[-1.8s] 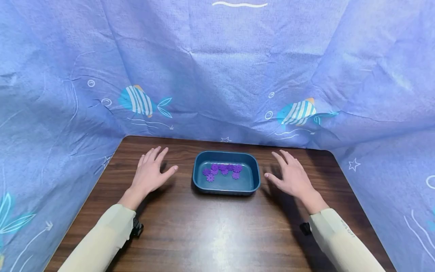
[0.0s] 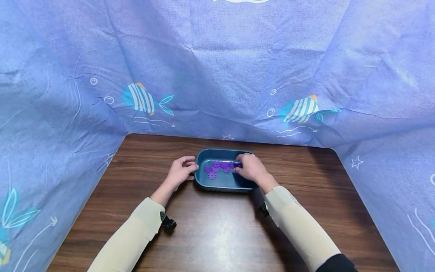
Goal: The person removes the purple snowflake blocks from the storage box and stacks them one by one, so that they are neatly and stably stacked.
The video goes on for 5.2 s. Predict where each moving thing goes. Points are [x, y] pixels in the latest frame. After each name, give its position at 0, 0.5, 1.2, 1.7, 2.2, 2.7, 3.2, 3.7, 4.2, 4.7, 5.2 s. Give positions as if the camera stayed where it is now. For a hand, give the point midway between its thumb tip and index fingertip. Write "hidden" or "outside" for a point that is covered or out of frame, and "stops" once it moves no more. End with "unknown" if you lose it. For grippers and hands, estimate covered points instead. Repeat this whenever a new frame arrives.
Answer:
purple snowflake block: [238, 165] [238, 166] [237, 165] [236, 163] [244, 160] [255, 160] [268, 163] [275, 171] [276, 174] stops
right hand: [236, 166] [237, 168] [236, 167] [235, 164] [243, 161] [254, 160] [269, 164] [277, 172] [277, 175] [277, 174] [273, 166]

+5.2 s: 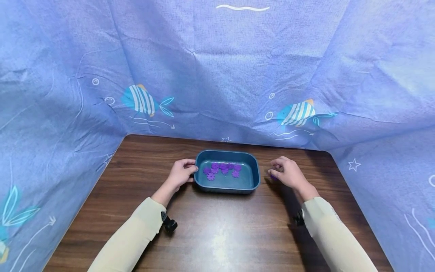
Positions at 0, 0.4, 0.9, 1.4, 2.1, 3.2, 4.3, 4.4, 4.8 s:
purple snowflake block: [236, 174] [236, 174] [236, 174] [236, 174] [236, 173] [237, 170] [253, 164] [256, 164] [266, 167]
right hand: [271, 168] [259, 163] [240, 167] [233, 174] [233, 176] [234, 172] [253, 165] [256, 165] [266, 168]

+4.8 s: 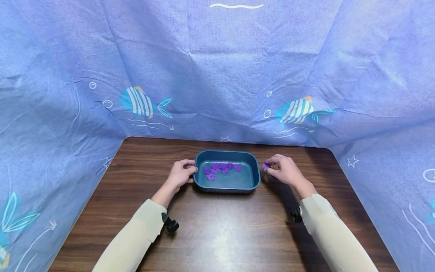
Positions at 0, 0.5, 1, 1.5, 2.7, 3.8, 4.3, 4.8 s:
purple snowflake block: [266, 165] [274, 172] [274, 174] [274, 174] hidden [275, 175] stops
right hand: [266, 167] [276, 173] [277, 175] [276, 175] [263, 162] [236, 169] stops

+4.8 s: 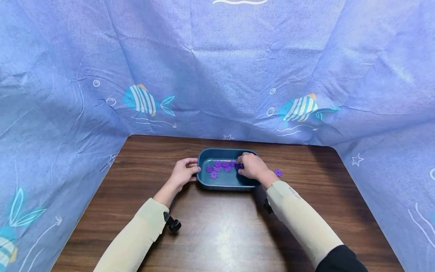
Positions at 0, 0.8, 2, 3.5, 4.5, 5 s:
purple snowflake block: [239, 166] [243, 161] [273, 165] [277, 173] stops
right hand: [238, 168] [241, 163] [274, 165] [279, 174] [266, 156] [243, 158]

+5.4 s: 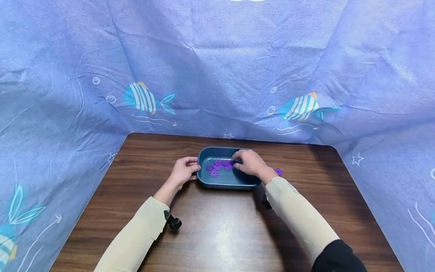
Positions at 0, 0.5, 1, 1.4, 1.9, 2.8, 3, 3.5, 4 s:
purple snowflake block: [233, 162] [233, 163] [234, 164] [234, 164] [234, 164] [249, 159] [256, 158] [268, 162] [277, 168]
right hand: [234, 162] [233, 166] [233, 167] [233, 166] [233, 165] [249, 159] [255, 159] [268, 163] [278, 169]

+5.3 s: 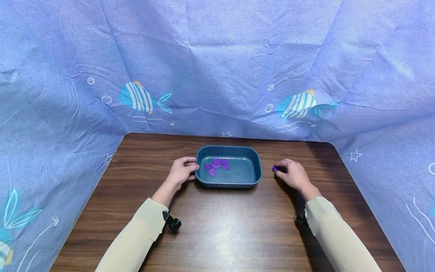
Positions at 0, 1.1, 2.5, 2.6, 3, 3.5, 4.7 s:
right hand: [278, 169] [259, 153] [223, 164] [223, 164] [222, 163] [223, 163] [227, 160]

